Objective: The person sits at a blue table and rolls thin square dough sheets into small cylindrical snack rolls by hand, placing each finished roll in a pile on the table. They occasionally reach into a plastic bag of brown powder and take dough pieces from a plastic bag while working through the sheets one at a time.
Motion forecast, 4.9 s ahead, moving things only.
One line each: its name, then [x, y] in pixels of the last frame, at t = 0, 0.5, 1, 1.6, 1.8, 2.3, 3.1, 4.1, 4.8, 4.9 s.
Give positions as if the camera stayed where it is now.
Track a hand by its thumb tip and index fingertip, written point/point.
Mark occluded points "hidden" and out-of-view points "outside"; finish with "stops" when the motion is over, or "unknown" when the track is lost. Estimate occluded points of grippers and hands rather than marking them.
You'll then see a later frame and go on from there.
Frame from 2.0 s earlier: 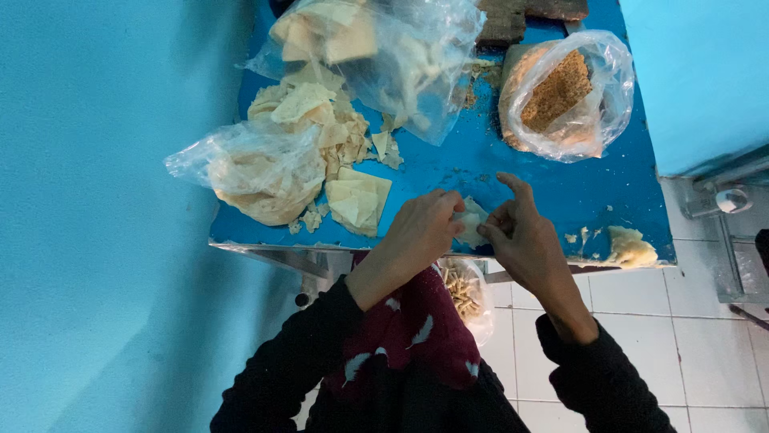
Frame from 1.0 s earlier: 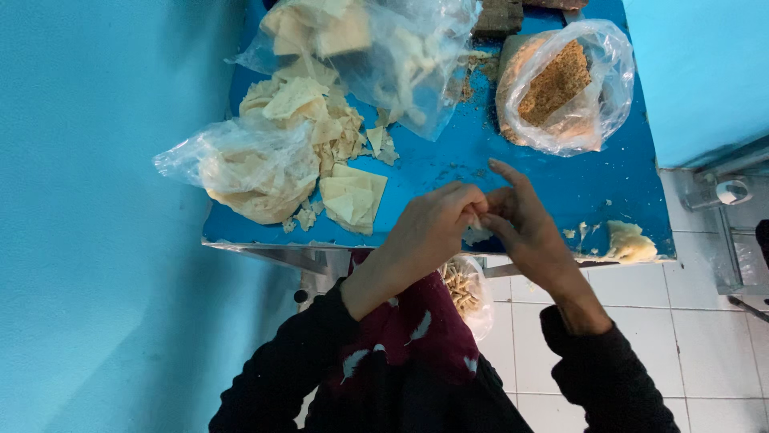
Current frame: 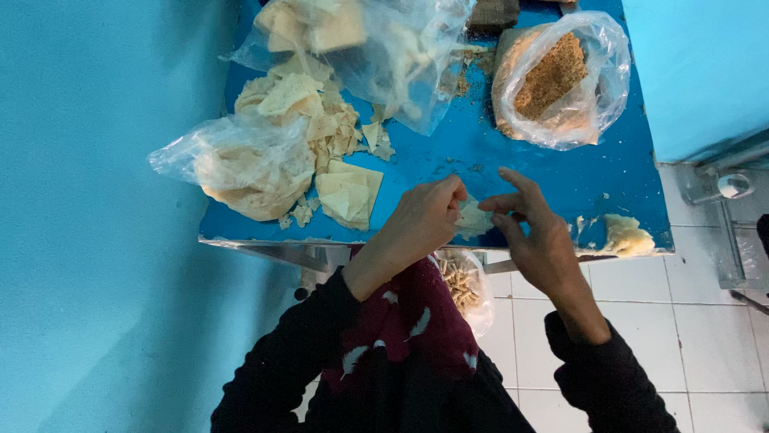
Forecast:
thin dough sheet rolled into a snack roll: [472, 219] [458, 212] [456, 212] [474, 215] [474, 215] [474, 215] [468, 216] [472, 212] [469, 209] [466, 208]
left hand: [455, 207]/[458, 200] [433, 204]/[441, 178] [426, 190]/[438, 180] [445, 237]/[453, 229] [447, 237]/[452, 231] [451, 220]/[436, 214] [447, 219]/[439, 218] [459, 233]/[467, 218] [457, 223]/[459, 217] [460, 227]/[457, 226]
right hand: [497, 219]/[504, 172] [467, 225]/[477, 167] [476, 231]/[468, 178] [541, 86]/[551, 45] [515, 95]/[519, 74] [536, 82]/[543, 67] [495, 221]/[484, 183] [498, 227]/[498, 182] [476, 211]/[466, 155] [480, 216]/[472, 170]

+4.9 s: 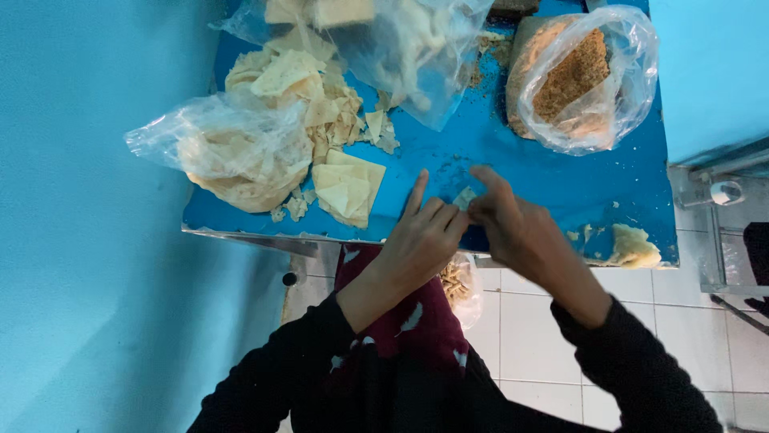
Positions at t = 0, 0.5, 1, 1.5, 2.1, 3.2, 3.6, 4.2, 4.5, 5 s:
thin dough sheet rolled into a snack roll: [466, 207] [467, 212] [469, 201] [473, 208] [470, 197] [545, 184] stops
thin dough sheet rolled into a snack roll: hidden hidden hidden hidden hidden [440, 202] [476, 211] [477, 208] [478, 219] [478, 225]
left hand: [459, 226]/[456, 225] [457, 200]/[457, 202] [453, 213]/[458, 202] [454, 216]/[455, 210] [474, 220]/[462, 168] [438, 170]/[440, 167] [458, 183]/[468, 184] [464, 241]/[470, 221] [459, 250]/[463, 235] [466, 258]/[471, 237]
right hand: [481, 217]/[478, 169] [476, 213]/[471, 150] [481, 212]/[482, 172] [490, 221]/[482, 173] [506, 227]/[485, 177] [473, 218]/[506, 152] [497, 203]/[512, 153] [646, 277]/[620, 231] [635, 276]/[602, 259] [505, 230]/[480, 201]

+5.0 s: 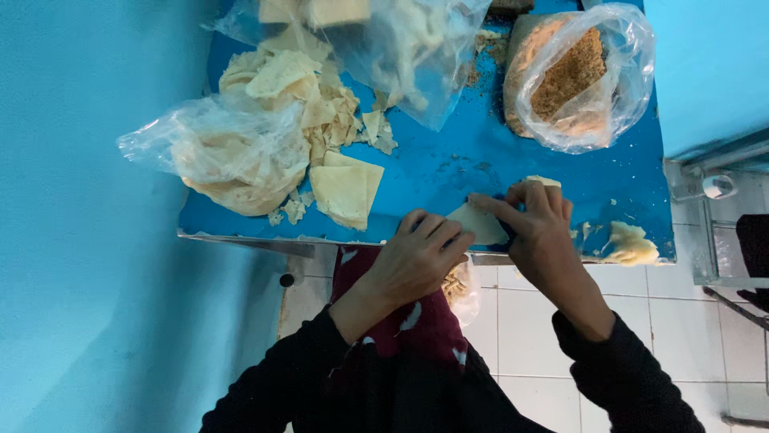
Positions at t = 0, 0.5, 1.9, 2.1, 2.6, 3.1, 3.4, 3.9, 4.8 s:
left hand: [465, 257]/[470, 236] [463, 254]/[469, 234] [450, 228]/[439, 222] [451, 227]/[440, 220] [448, 227]/[439, 221] [452, 227]/[446, 222] [462, 228]/[457, 215] [456, 241]/[470, 230] [466, 224]/[467, 221]
right hand: [504, 228]/[478, 200] [514, 224]/[480, 199] [526, 99]/[539, 96] [547, 66]/[571, 21] [472, 226]/[483, 198] [519, 248]/[529, 211] [520, 238]/[522, 199] [495, 247]/[510, 200] [492, 228]/[499, 180]

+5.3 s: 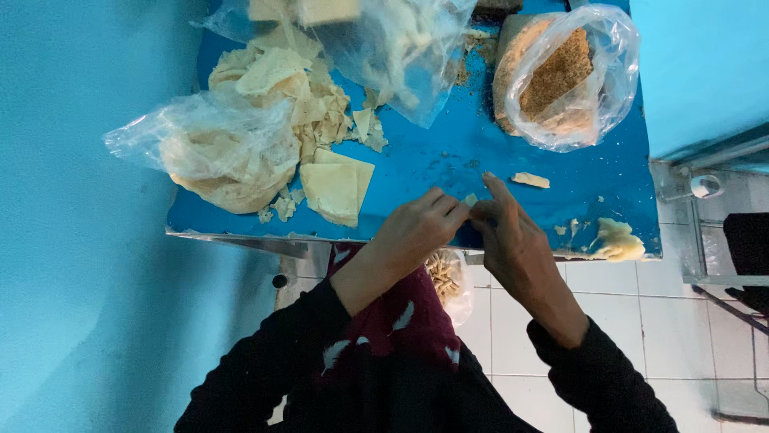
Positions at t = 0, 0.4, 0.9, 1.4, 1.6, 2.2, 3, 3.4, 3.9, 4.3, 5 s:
thin dough sheet rolled into a snack roll: [470, 207] [467, 225] [514, 178] stops
thin dough sheet rolled into a snack roll: hidden hidden hidden hidden [335, 165] [353, 172] [385, 180] [423, 172] [447, 214] [454, 219] [447, 223]
thin square dough sheet: hidden hidden hidden hidden hidden [335, 174] [366, 189] [335, 183] [314, 185] stops
left hand: [455, 222]/[458, 214] [446, 243]/[448, 235] [437, 216]/[416, 163] [328, 196]/[316, 162] [330, 188]/[311, 151] [344, 180]/[327, 150] [364, 188]/[361, 179] [322, 186]/[319, 171] [405, 221]/[417, 199] [426, 245]/[433, 232] [426, 259]/[432, 240]
right hand: [482, 223]/[489, 177] [486, 235]/[494, 199] [489, 226]/[491, 184] [404, 206]/[407, 160] [344, 195]/[339, 145] [369, 177]/[380, 133] [404, 175]/[417, 137] [448, 171]/[454, 139] [473, 230]/[462, 194] [629, 290]/[597, 240] [604, 274]/[561, 249]

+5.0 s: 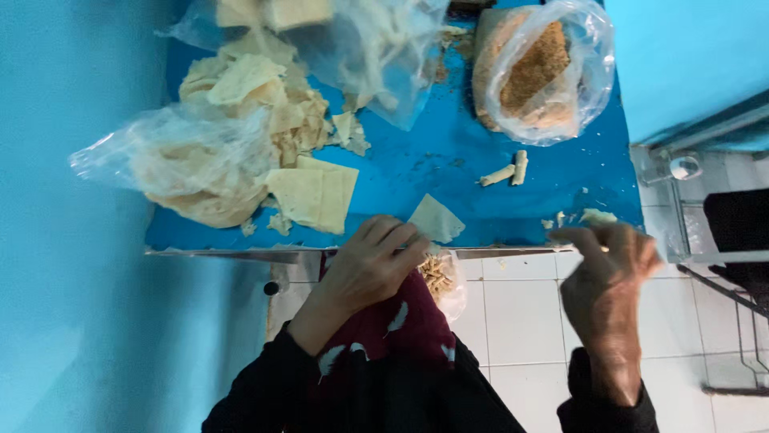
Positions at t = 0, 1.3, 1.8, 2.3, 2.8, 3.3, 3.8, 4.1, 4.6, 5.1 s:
left hand: [418, 259]/[422, 240] [420, 252]/[427, 240] [414, 253]/[423, 239] [421, 252]/[423, 234] [419, 251]/[411, 230] [420, 249]/[404, 229] [420, 247]/[410, 237] [427, 255]/[426, 233] [424, 240]/[430, 224] [425, 243]/[430, 224]
right hand: [593, 262]/[550, 241] [500, 225]/[448, 214] [513, 82]/[513, 43] [499, 86]/[504, 72] [462, 198]/[472, 157] [479, 237]/[457, 212] [474, 227]/[476, 186] [471, 232]/[473, 188] [453, 251]/[446, 190] [449, 222]/[442, 174]

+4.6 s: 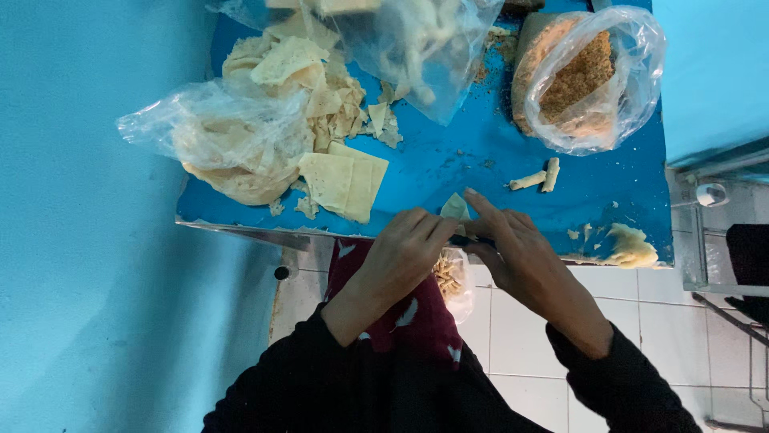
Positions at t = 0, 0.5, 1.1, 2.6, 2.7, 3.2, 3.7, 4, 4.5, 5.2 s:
thin dough sheet rolled into a snack roll: [457, 216] [455, 213] [457, 218] [460, 203] [532, 157] stops
thin square dough sheet: [327, 179] [327, 179] [327, 179] [327, 179] [327, 179] [339, 179] [456, 208] [462, 201] [461, 199] [457, 204]
left hand: [442, 240]/[449, 225] [442, 243]/[450, 224] [446, 214]/[448, 212] [469, 228]/[454, 174] [437, 210]/[417, 170] [346, 166]/[338, 158] [454, 186]/[454, 167] [457, 201]/[445, 166] [453, 208]/[440, 169] [448, 214]/[439, 178]
right hand: [470, 254]/[470, 192] [469, 224]/[468, 175] [467, 222]/[465, 154] [495, 239]/[473, 191] [493, 214]/[487, 168] [542, 167]/[557, 127] [482, 211]/[514, 157] [471, 234]/[502, 187] [462, 231]/[501, 176] [462, 227]/[484, 184]

